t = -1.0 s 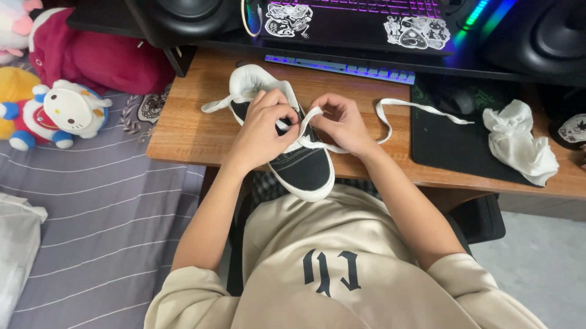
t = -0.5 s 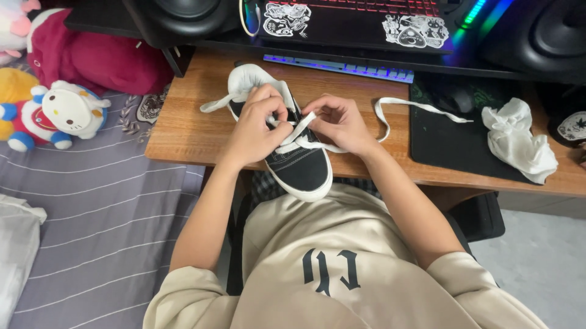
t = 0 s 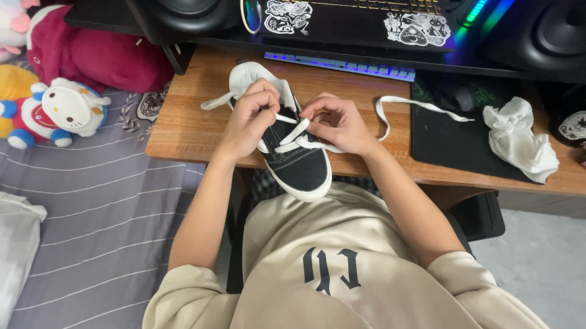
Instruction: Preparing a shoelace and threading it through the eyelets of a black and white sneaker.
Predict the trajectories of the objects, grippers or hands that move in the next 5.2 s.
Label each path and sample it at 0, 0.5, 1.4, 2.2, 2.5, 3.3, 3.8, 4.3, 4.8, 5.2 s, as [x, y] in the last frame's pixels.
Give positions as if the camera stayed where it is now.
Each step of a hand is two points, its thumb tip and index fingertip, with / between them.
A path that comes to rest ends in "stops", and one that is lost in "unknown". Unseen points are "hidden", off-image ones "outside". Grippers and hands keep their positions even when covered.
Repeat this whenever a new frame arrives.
white shoelace: [301, 141] [301, 142] [300, 142] [301, 142] [301, 143] [298, 141] [298, 142] [299, 142] [302, 142] [316, 140]
left hand: [275, 115]/[272, 121] [276, 107]/[263, 110] [256, 111]/[246, 112] [233, 81]/[214, 90] [238, 66]/[231, 58] [292, 118]/[283, 114] [293, 124]/[288, 123] [285, 124]/[285, 115] [255, 132]/[259, 111] [262, 141]/[282, 117]
right hand: [305, 128]/[302, 116] [305, 126]/[302, 116] [302, 124]/[301, 117] [414, 104]/[403, 94] [438, 113]/[437, 110] [308, 125]/[304, 108] [304, 124]/[300, 116] [336, 113]/[332, 105] [449, 117]/[448, 114] [480, 91]/[496, 65]

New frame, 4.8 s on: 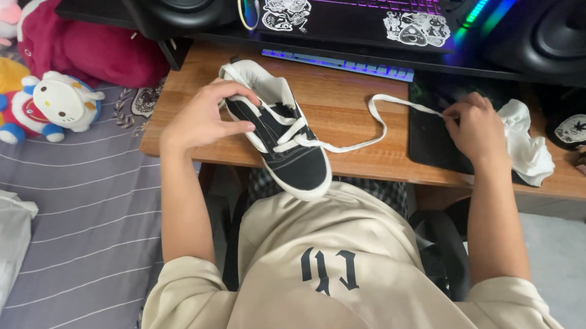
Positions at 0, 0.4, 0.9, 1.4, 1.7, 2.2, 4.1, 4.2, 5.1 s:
white shoelace: [300, 140] [315, 138] [325, 137] [329, 142] [324, 134] [329, 130] hidden hidden [300, 140]
left hand: [253, 129]/[257, 107] [260, 138]/[281, 113] [322, 138]/[317, 134] [322, 139]/[312, 143] [332, 134]/[322, 137] [331, 131]/[324, 134] [306, 114]/[304, 96] [286, 103]/[286, 88] [290, 140]/[285, 136]
right hand: [448, 117]/[447, 114] [482, 91]/[498, 65] [515, 62]/[498, 58] [345, 178]/[339, 181] [340, 146]/[332, 142] [367, 106]/[361, 101] unknown

